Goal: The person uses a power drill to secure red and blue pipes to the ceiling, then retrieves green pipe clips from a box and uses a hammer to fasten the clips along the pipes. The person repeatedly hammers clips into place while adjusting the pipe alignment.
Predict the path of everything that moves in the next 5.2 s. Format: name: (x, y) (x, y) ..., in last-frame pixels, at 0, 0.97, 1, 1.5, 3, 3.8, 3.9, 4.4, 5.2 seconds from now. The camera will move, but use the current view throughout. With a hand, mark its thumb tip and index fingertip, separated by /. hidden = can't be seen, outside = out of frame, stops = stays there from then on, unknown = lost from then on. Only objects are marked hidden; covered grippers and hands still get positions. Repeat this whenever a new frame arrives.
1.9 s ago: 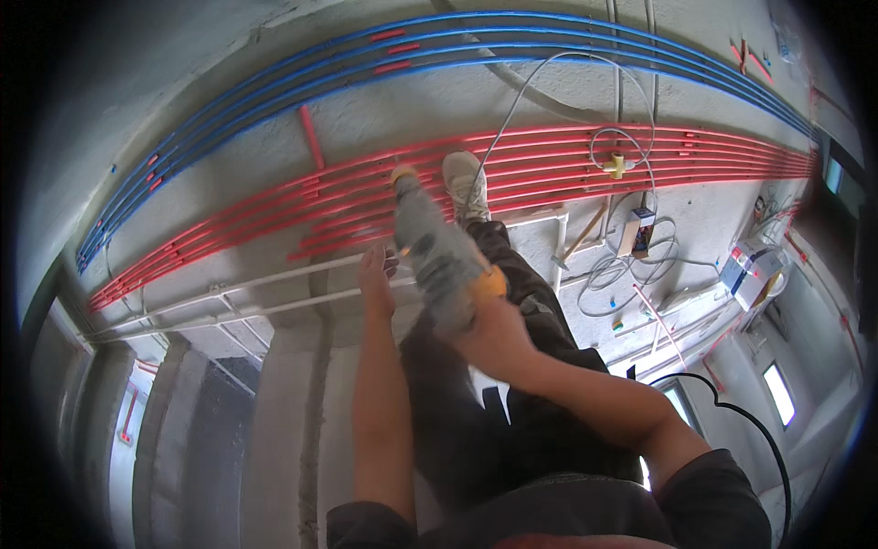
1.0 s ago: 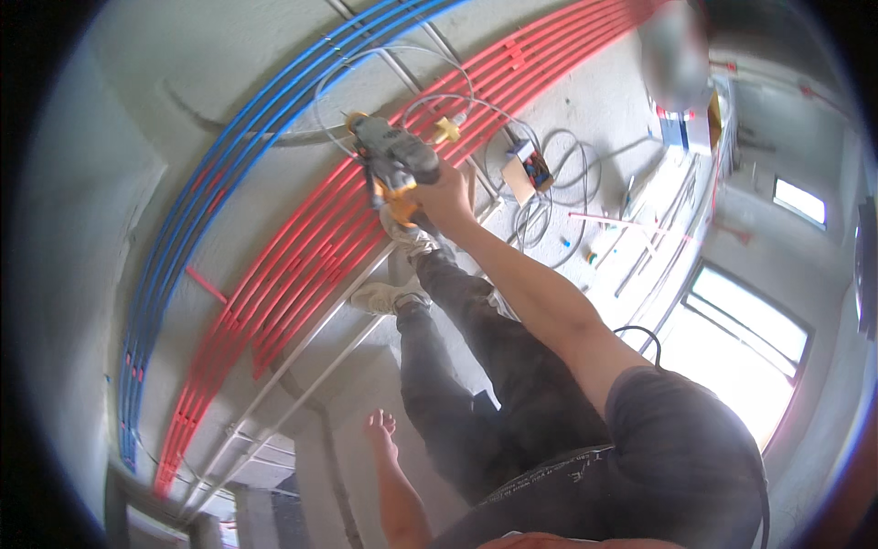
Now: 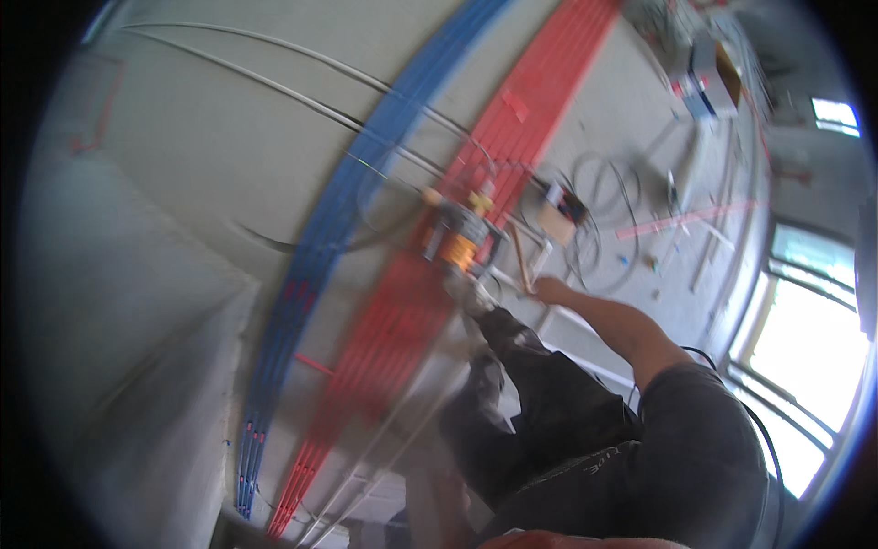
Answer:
left hand: (442, 463)/(442, 462) (411, 516)/(416, 511) (408, 521)/(413, 516) (392, 540)/(398, 537) outside outside outside outside outside
right hand: (529, 301)/(530, 294) (281, 425)/(285, 418) (282, 429)/(285, 423) (212, 451)/(211, 447) outside outside outside outside outside

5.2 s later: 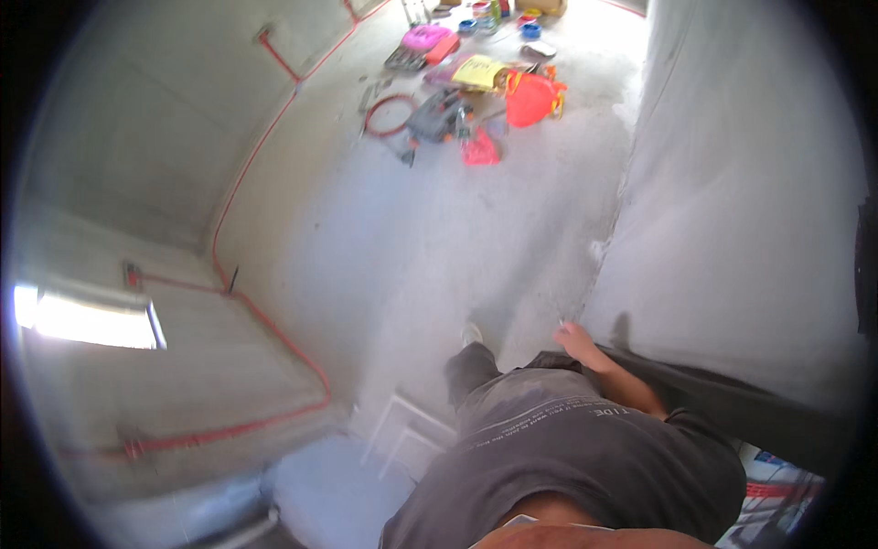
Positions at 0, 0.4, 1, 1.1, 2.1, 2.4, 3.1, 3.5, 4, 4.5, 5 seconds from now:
left hand: (434, 447)/(434, 454) (338, 241)/(341, 245) (467, 166)/(460, 173) (490, 129)/(487, 134) (545, 46)/(542, 50) (567, 5)/(565, 9) (573, 2)/(576, 3) outside outside outside outside
right hand: (553, 336)/(556, 337) (588, 320)/(591, 326) (614, 140)/(615, 143) (627, 150)/(629, 153) (633, 23)/(634, 26) (642, 27)/(642, 30) outside outside outside outside outside

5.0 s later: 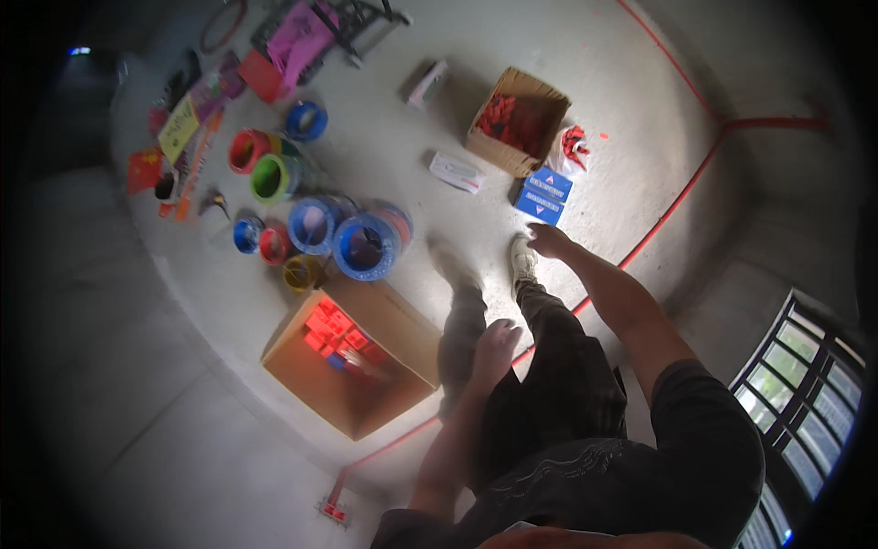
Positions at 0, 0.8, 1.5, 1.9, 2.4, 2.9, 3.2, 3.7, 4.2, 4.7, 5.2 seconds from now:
large bunch of green wall plugs: hidden (464, 174) (464, 174) (459, 175) (460, 174) (460, 177) (460, 175) (464, 183) (465, 178) (515, 281) (510, 480)
left hand: (519, 334)/(513, 328) (530, 260)/(532, 259) (523, 242)/(524, 243) (521, 237)/(523, 239) (519, 237)/(522, 238) (515, 234)/(518, 236) (511, 232)/(514, 232) (507, 232)/(509, 231) (520, 245)/(522, 246) (489, 313)/(517, 299) (492, 486)/(504, 469)
right hand: (527, 244)/(527, 223) (474, 177)/(473, 156) (470, 183)/(470, 157) (456, 182)/(457, 155) (456, 180)/(458, 158) (456, 186)/(460, 164) (456, 183)/(461, 163) (459, 188)/(460, 172) (451, 159)/(449, 166) (497, 289)/(481, 268) (504, 517)/(486, 506)

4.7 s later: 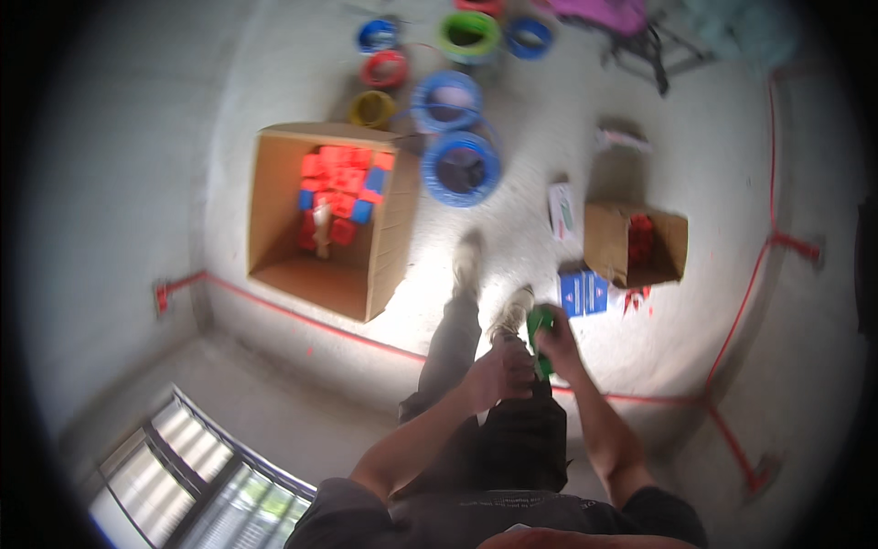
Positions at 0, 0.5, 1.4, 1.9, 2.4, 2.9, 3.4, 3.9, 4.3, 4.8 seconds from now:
large bunch of green wall plugs: (540, 339) (362, 460) (183, 373) (114, 253) (121, 90) outside hidden hidden hidden hidden
small strip of green wall plugs: hidden hidden hidden (108, 227) (168, 80) outside outside hidden hidden hidden
left hand: (509, 342)/(528, 351) (342, 450)/(369, 450) (159, 368)/(174, 362) (97, 245)/(103, 238) (115, 77)/(117, 80) outside unknown
right hand: (532, 334)/(538, 305) (335, 489)/(329, 466) (167, 387)/(164, 368) (107, 235)/(107, 225) (213, 116)/(217, 119) outside outside unknown

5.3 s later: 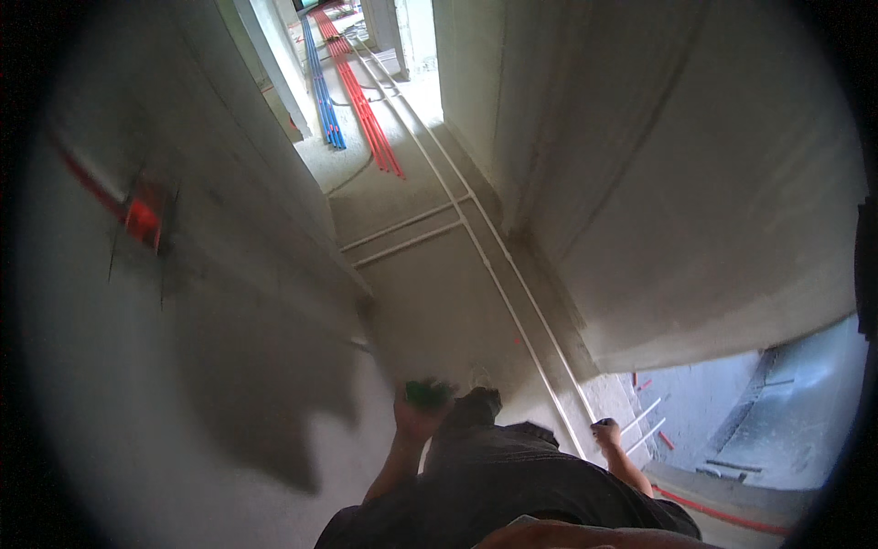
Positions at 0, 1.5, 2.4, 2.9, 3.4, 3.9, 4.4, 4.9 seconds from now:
large bunch of green wall plugs: (428, 394) (308, 77) (309, 52) (304, 34) (307, 27) (304, 18) (303, 16) (297, 16)
small strip of green wall plugs: (604, 424) hidden hidden hidden (372, 19) (365, 16) (359, 14) (347, 15)
left hand: (395, 377)/(434, 377) (297, 76)/(309, 75) (300, 54)/(309, 51) (296, 33)/(304, 33) (301, 27)/(306, 26) (300, 16)/(305, 17) (298, 15)/(304, 16) (293, 16)/(297, 16)
right hand: (592, 427)/(596, 427) (432, 116)/(438, 120) (386, 55)/(389, 57) (372, 54)/(373, 56) (370, 20)/(372, 20) (350, 30)/(351, 31) (357, 14)/(358, 15) (337, 20)/(338, 21)

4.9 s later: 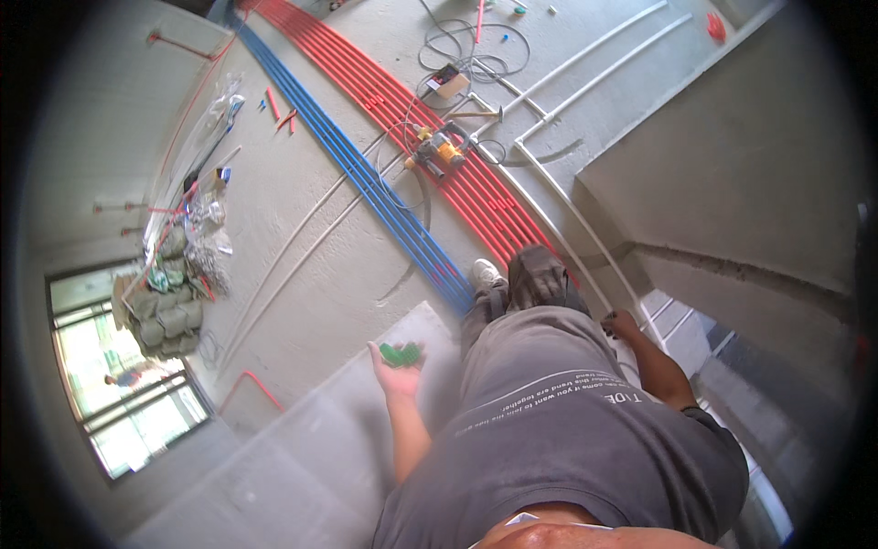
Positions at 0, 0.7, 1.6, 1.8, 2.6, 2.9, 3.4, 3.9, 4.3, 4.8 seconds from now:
large bunch of green wall plugs: (401, 354) (309, 209) (332, 20) (341, 6) (355, 24) (363, 21) (381, 10) (351, 31) (405, 73) (440, 87)
small strip of green wall plugs: (623, 272) (518, 216) (361, 193) (347, 195) (307, 204) (316, 201) (300, 160) (340, 194) (385, 133) (444, 79)
left hand: (369, 347)/(400, 347) (293, 172)/(319, 189) (342, 5)/(339, 19) outside/(348, 7) (362, 26)/(375, 26) (382, 8)/(381, 28) outside/(393, 15) (364, 18)/(360, 26) (420, 68)/(414, 69) (444, 74)/(438, 76)
right hand: (602, 323)/(606, 326) (511, 223)/(515, 226) (365, 195)/(364, 202) (320, 179)/(318, 183) (309, 198)/(306, 201) (323, 199)/(318, 200) (309, 159)/(307, 160) (347, 193)/(344, 196) (397, 131)/(390, 132) (448, 103)/(456, 111)

